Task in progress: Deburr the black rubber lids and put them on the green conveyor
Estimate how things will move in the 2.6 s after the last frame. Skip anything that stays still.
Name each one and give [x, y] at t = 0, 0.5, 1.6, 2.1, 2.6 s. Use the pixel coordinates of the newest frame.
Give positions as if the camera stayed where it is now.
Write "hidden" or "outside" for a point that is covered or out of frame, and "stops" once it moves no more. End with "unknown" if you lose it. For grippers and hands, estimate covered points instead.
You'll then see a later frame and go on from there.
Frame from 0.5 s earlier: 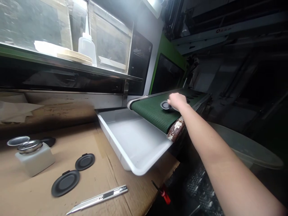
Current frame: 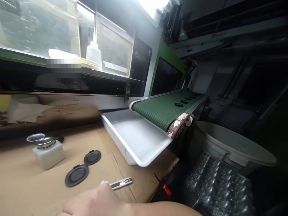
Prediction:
silver utility knife: [115, 185] [115, 185] [114, 194] outside outside
crumpled white cloth: hidden [68, 200] [107, 182] stops

